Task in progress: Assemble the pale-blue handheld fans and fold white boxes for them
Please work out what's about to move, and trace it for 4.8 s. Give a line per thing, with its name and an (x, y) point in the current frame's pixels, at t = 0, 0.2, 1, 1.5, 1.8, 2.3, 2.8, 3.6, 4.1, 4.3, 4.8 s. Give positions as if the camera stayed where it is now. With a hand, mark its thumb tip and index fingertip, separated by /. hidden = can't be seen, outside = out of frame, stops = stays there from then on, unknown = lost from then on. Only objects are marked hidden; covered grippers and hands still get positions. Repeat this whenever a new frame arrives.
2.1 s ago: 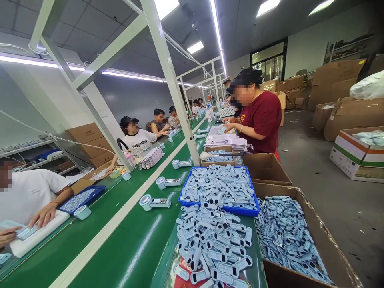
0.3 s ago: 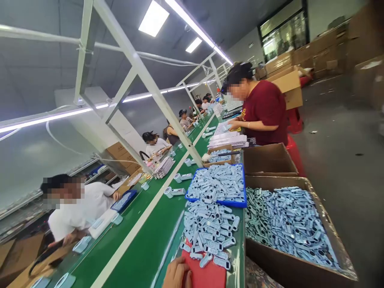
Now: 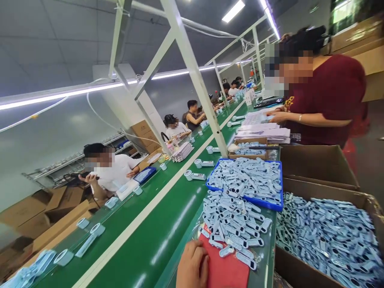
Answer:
pale-blue handheld fan body: hidden hidden hidden hidden hidden outside outside outside outside (169, 227) (167, 218)
pale-blue fan handle cover: hidden hidden hidden hidden (195, 273) (198, 255) outside outside outside (168, 226) (165, 218)
left hand: (203, 257)/(209, 257) (204, 257)/(210, 257) outside/(164, 280) unknown

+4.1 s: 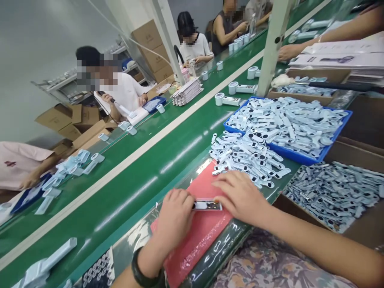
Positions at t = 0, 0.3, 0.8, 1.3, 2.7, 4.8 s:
pale-blue handheld fan body: (204, 206) (175, 151) (185, 133) stops
pale-blue handheld fan body: hidden hidden hidden hidden (205, 215) (167, 148)
pale-blue fan handle cover: (200, 205) (174, 150) (184, 132) stops
pale-blue fan handle cover: hidden hidden (204, 202) (204, 198) (203, 221) (167, 148)
left hand: (190, 203)/(194, 199) (171, 151)/(174, 151) unknown
right hand: (216, 194)/(212, 184) (228, 174)/(228, 172) (211, 202)/(205, 201) (212, 195)/(207, 196) (212, 220)/(205, 206) unknown

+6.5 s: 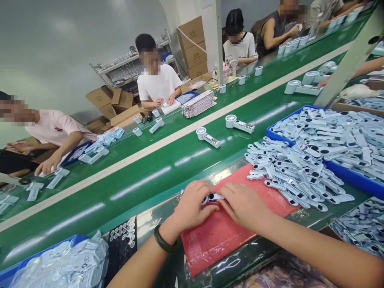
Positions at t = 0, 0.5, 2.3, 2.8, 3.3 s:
pale-blue handheld fan body: (209, 198) (221, 205) (195, 139) stops
pale-blue fan handle cover: (215, 197) (217, 209) (195, 139) stops
stack of flat white boxes: (199, 104) (199, 104) (199, 104) (199, 104) (184, 109)
left hand: (219, 208)/(218, 196) (221, 212)/(220, 208) (174, 129)/(172, 130) (182, 116)/(176, 105) (179, 121)/(177, 110)
right hand: (222, 199)/(222, 200) (225, 208)/(219, 199) unknown

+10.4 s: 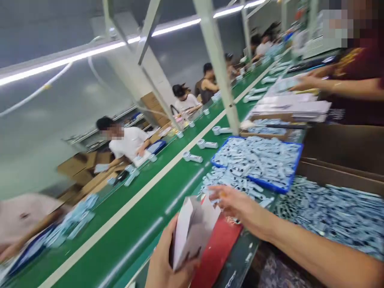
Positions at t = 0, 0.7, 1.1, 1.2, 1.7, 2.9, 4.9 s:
white folding box: (194, 230) (179, 227) (182, 238) (182, 242) (161, 256) (163, 257) hidden
left hand: (194, 257)/(177, 218) (193, 247)/(169, 216) (189, 248)/(164, 224) (187, 251)/(162, 228) (174, 271)/(152, 263) (149, 260)/(147, 233) outside
right hand: (217, 206)/(208, 198) (202, 228)/(188, 215) (193, 232)/(182, 212) (187, 238)/(179, 222) (173, 258)/(162, 230) outside/(146, 236) unknown

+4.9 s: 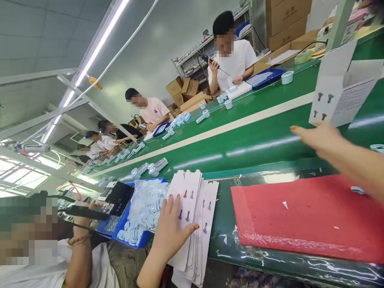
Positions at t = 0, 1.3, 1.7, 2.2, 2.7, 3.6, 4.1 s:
white folding box: hidden (293, 184) (331, 166) (359, 188) (369, 180) (301, 187) (295, 166)
left hand: (192, 220)/(179, 197) (280, 206)/(275, 170) (313, 194)/(284, 147) (329, 197)/(342, 158) (342, 202)/(364, 172) (290, 182)/(283, 160) (269, 147)/(267, 131)

